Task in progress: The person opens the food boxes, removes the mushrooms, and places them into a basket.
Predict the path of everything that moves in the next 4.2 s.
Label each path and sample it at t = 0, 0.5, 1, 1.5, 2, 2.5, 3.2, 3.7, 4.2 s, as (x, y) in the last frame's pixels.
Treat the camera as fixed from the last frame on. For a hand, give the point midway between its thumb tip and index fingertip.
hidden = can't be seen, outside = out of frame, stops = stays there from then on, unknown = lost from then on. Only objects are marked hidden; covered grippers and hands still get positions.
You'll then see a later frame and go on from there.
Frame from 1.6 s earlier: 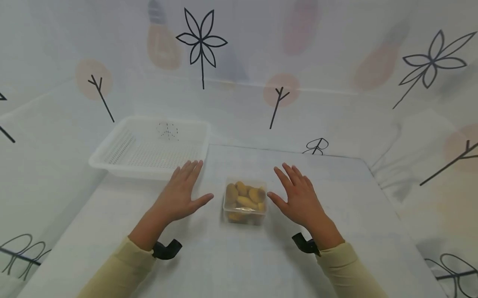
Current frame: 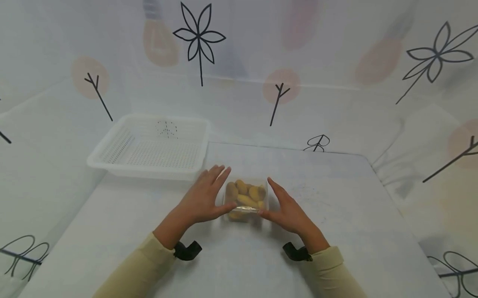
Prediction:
left hand: (240, 187) (250, 195) (255, 199) (256, 201) (254, 205) (257, 208) (259, 206) (258, 203) (258, 196)
right hand: (269, 196) (268, 198) (265, 198) (264, 197) (260, 198) stops

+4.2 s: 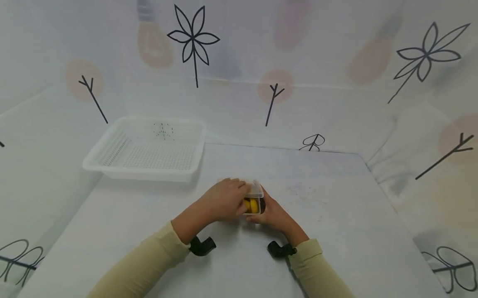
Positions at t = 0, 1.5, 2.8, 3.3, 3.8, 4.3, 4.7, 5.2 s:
clear plastic hinged box lid: (243, 186) (242, 162) stops
left hand: (254, 196) (243, 148) (239, 157) (243, 158) (254, 168) (259, 179) (264, 185) (266, 190)

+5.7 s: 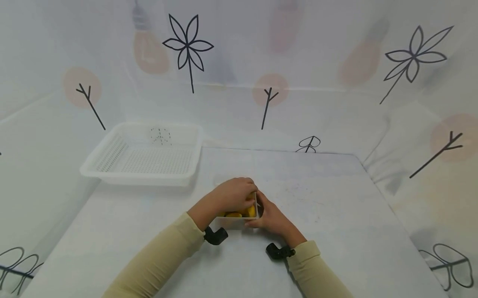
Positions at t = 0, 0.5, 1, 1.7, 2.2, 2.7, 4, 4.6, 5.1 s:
yellow mushroom with brown cap: (251, 195) (252, 194) (249, 189) (240, 178) (230, 172) (217, 167) (188, 158) (180, 157) (177, 161)
left hand: (262, 198) (262, 197) (261, 191) (254, 178) (243, 170) (230, 163) (196, 147) (185, 145) (182, 149)

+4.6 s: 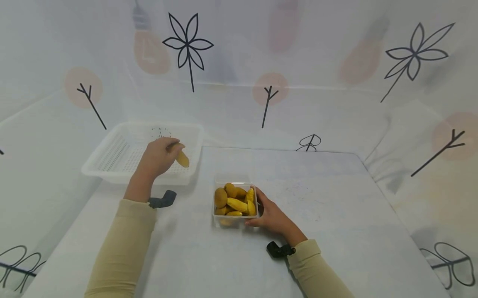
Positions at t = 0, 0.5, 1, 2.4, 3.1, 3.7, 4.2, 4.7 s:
yellow mushroom with brown cap: (180, 156) (177, 160) (176, 163) (175, 167) stops
left hand: (185, 144) (183, 148) (182, 153) (181, 157) (187, 154) (200, 160) (210, 170) (219, 180)

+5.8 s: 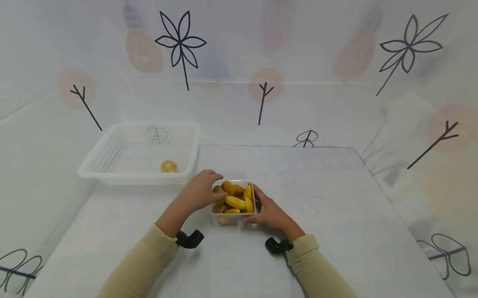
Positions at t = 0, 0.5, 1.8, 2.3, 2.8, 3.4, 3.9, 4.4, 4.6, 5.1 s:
yellow mushroom with brown cap: (232, 189) (232, 189) (234, 186) (234, 182) (228, 177) (216, 170) (204, 165) (191, 159) (185, 157) (170, 152)
left hand: (232, 188) (234, 189) (238, 188) (240, 182) (233, 177) (219, 167) (204, 161) (189, 154) (183, 151) (166, 147)

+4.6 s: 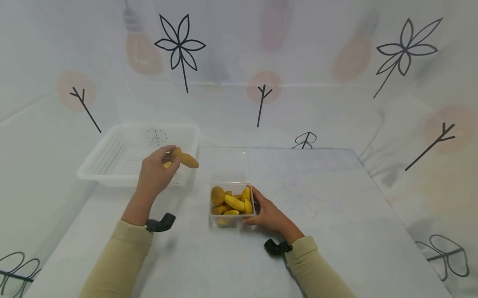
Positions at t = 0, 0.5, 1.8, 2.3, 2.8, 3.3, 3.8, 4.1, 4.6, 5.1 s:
yellow mushroom with brown cap: (184, 158) (168, 153) (155, 162) (155, 167) (158, 169) stops
left hand: (182, 153) (165, 148) (154, 155) (156, 160) (158, 163) (160, 162) (167, 161) (172, 162) (185, 164) (198, 171)

